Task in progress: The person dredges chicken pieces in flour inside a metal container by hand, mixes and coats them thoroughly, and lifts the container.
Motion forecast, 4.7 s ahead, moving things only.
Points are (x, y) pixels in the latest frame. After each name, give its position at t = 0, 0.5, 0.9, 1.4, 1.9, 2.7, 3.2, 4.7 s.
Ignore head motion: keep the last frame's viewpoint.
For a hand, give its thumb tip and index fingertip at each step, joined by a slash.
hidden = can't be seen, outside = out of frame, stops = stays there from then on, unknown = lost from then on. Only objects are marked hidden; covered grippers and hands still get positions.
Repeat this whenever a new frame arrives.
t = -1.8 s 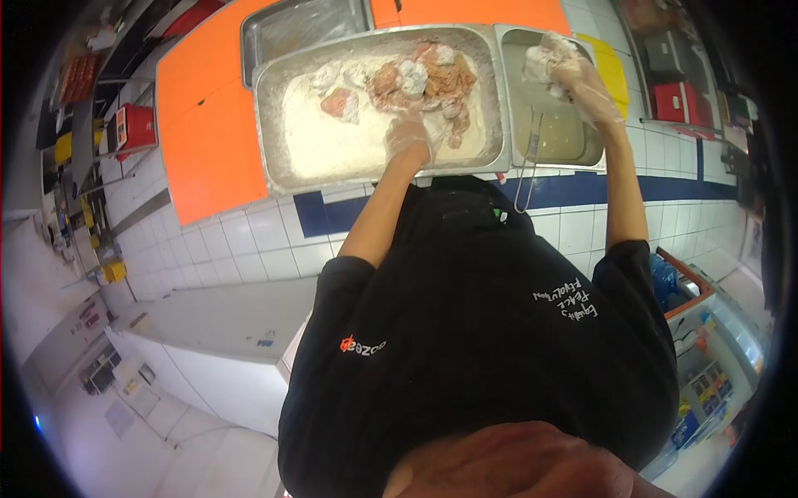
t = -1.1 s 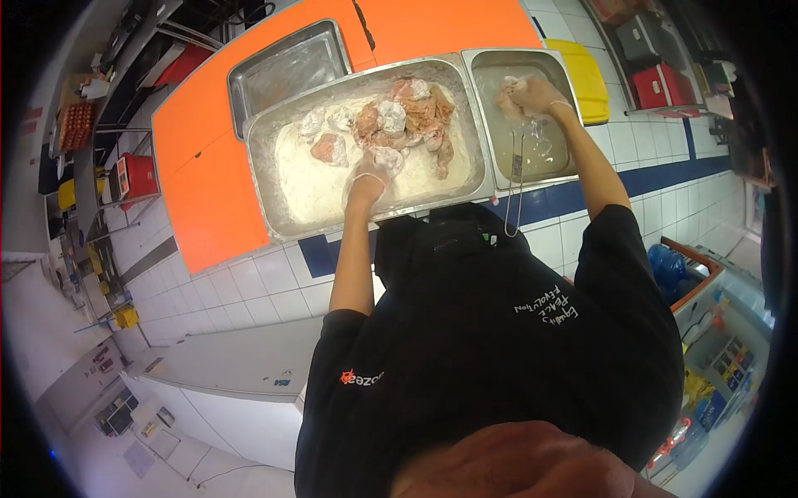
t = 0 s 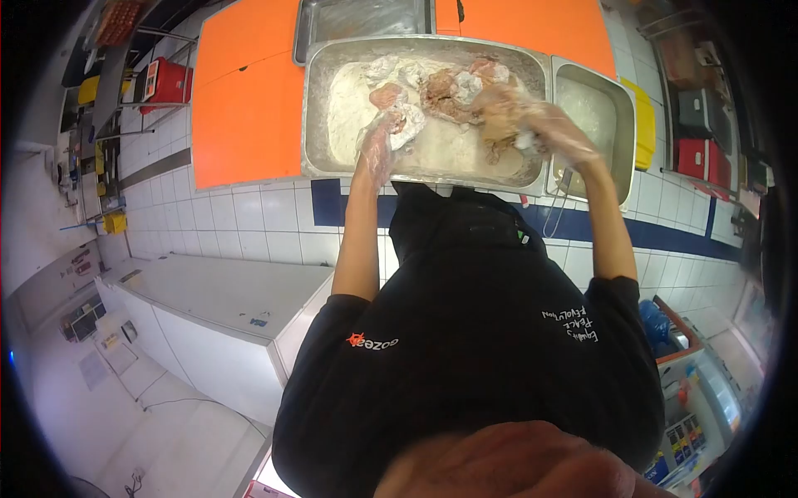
floured chicken piece: (501, 122) (438, 138) (438, 138) (438, 138) (438, 138) hidden hidden hidden
floured chicken piece: (404, 123) (417, 125) (471, 112) (588, 123) (598, 122) hidden hidden hidden
floured chicken piece: (382, 68) (382, 68) (382, 68) (382, 68) (382, 68) (382, 68) (379, 68) (504, 89)
left hand: (396, 115)/(403, 112) (410, 116)/(418, 115) (411, 84)/(403, 67) (407, 82)/(398, 68) (395, 81)/(403, 74) (433, 112)/(441, 107) (387, 72)/(364, 59) (501, 110)/(490, 99)
right hand: (525, 117)/(515, 114) (438, 122)/(451, 121) (493, 113)/(497, 112) (598, 123)/(603, 125) (610, 126)/(616, 119) (464, 113)/(464, 106) (464, 121)/(457, 125) (532, 109)/(518, 108)

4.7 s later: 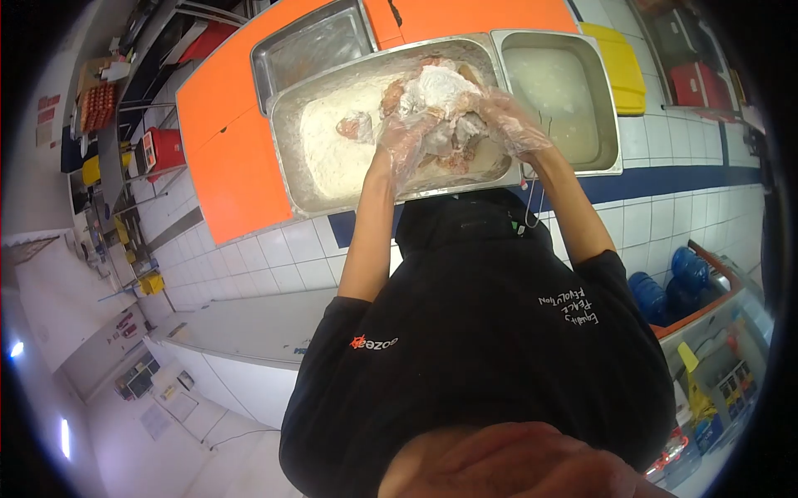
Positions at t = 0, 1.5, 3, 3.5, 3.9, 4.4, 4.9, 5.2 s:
pile of chicken pieces: (451, 139) (451, 139) (401, 119) (416, 122) (406, 124) (385, 116) (389, 113) (375, 115)
floured chicken piece: (441, 90) (568, 79) hidden hidden hidden hidden hidden hidden
left hand: (438, 115)/(431, 105) (361, 153)/(334, 141) (366, 114)/(359, 112) (389, 112)/(401, 116) (359, 127)/(371, 125) (348, 101)/(341, 105) (358, 78)/(378, 88) (357, 77)/(377, 85)
right hand: (470, 102)/(461, 104) (583, 85)/(581, 82) (437, 128)/(451, 120) (427, 129)/(442, 133) (386, 142)/(388, 134) (433, 81)/(457, 79) (423, 70)/(440, 79) (396, 84)/(407, 93)

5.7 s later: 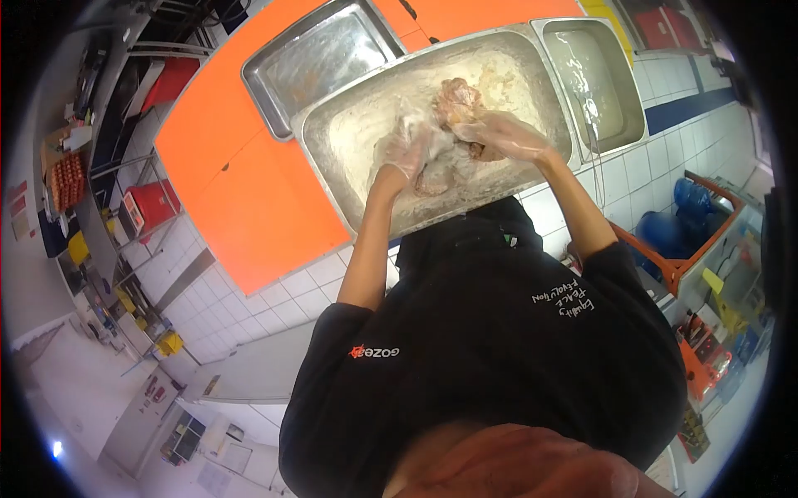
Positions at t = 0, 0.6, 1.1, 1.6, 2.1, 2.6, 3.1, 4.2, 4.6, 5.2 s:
pile of chicken pieces: (446, 131) (455, 132) (446, 129) (434, 139) (430, 137) (428, 138) (450, 139) (435, 139) (435, 131) (437, 129)
left hand: (423, 130)/(413, 123) (421, 151)/(386, 146) (422, 148)/(421, 145) (379, 156)/(354, 146) (357, 117)/(357, 129) (380, 116)/(381, 109) (400, 156)/(385, 154) (347, 127)/(341, 133) (369, 100)/(369, 112) (411, 93)/(414, 92)
right hand: (464, 124)/(473, 128) (482, 132)/(488, 129) (448, 136)/(441, 136) (435, 91)/(458, 98) (392, 86)/(400, 87) (410, 89)/(419, 84) (502, 116)/(511, 106) (456, 94)/(461, 97) (439, 78)/(452, 92) (440, 87)/(435, 84)

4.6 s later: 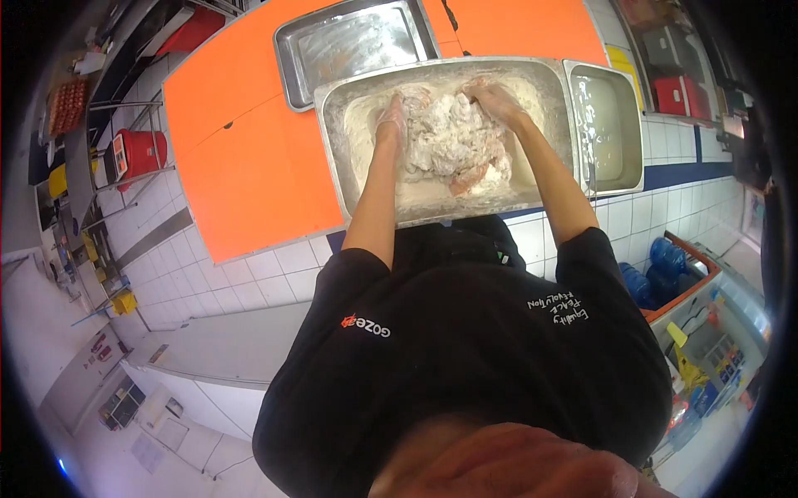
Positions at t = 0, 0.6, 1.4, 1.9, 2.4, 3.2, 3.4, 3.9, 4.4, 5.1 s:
pile of chicken pieces: (449, 137) (454, 134) (456, 143) (456, 142) (445, 130) (451, 125) (447, 125) (439, 149) stops
left hand: (395, 92)/(388, 105) (443, 93)/(443, 95) (411, 165)/(385, 166) (434, 149)/(430, 161) (436, 127)/(403, 114) (398, 90)/(395, 101) (401, 88)/(406, 98) (426, 123)/(403, 124) (403, 169)/(366, 157) (419, 158)/(426, 164)
right hand: (467, 88)/(474, 105) (467, 97)/(461, 93) (521, 164)/(527, 158) (487, 138)/(471, 151) (486, 136)/(457, 140) (477, 76)/(472, 79) (466, 74)/(459, 80) (448, 147)/(451, 140) (502, 152)/(511, 158) (477, 141)/(463, 158)

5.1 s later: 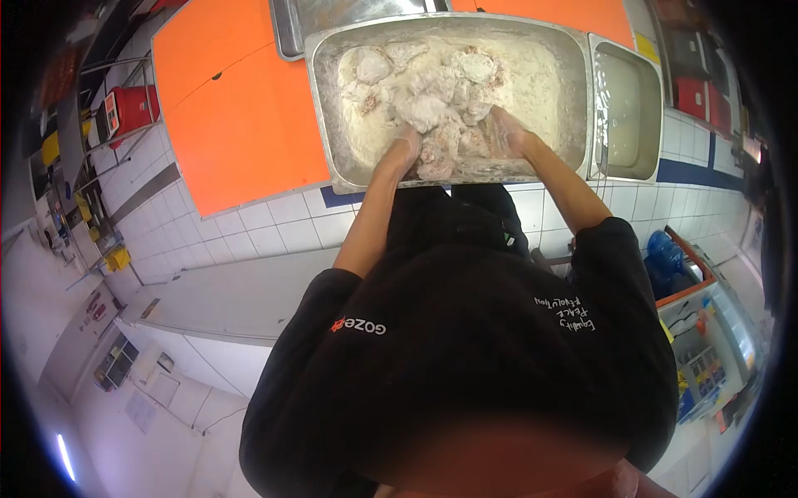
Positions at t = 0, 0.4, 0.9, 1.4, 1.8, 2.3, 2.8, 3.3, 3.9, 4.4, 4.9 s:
pile of chicken pieces: (439, 110) (438, 104) (451, 82) (447, 83) (439, 90) (430, 100) (450, 125) (453, 123) (438, 104) (440, 97) (451, 97)
left hand: (418, 115)/(426, 121) (410, 116)/(431, 116) (426, 72)/(405, 65) (404, 43)/(382, 61) (396, 42)/(388, 55) (395, 45)/(391, 47) (401, 124)/(367, 105) (408, 126)/(411, 135) (417, 136)/(426, 124) (448, 126)/(432, 98) (389, 65)/(361, 76)
right hand: (484, 103)/(467, 120) (476, 101)/(452, 115) (507, 59)/(504, 66) (489, 36)/(471, 40) (461, 34)/(446, 42) (441, 54)/(437, 58) (511, 123)/(514, 108) (516, 112)/(514, 121) (475, 124)/(467, 117) (444, 138)/(445, 120) (512, 55)/(516, 60)

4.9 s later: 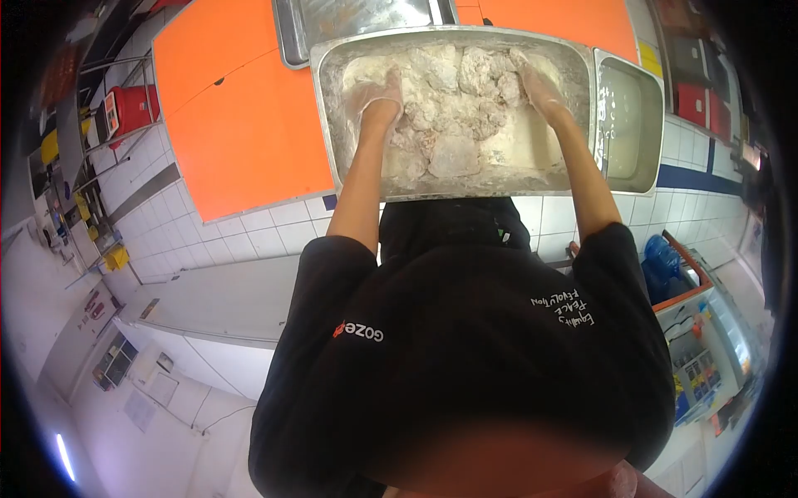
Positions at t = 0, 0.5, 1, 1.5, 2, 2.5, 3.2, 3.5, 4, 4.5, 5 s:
pile of chicken pieces: (455, 110) (457, 110) (449, 128) (447, 138) (459, 120) (457, 119) (460, 134) (453, 131) (457, 119) (460, 134) (455, 118)
left hand: (394, 76)/(365, 86) (427, 48)/(413, 61) (455, 100)/(421, 81) (454, 154)/(436, 112) (461, 86)/(420, 71) (413, 58)/(404, 72) (456, 114)/(426, 84) (430, 88)/(419, 77) (429, 87)/(432, 90) (428, 119)/(409, 128) (449, 143)/(438, 146)
right hand: (517, 69)/(520, 73) (490, 54)/(477, 60) (462, 131)/(455, 111) (455, 155)/(456, 113) (471, 95)/(474, 74) (472, 56)/(465, 61) (492, 105)/(490, 81) (479, 76)/(484, 74) (474, 83)/(469, 81) (503, 116)/(502, 119) (494, 112)/(483, 113)

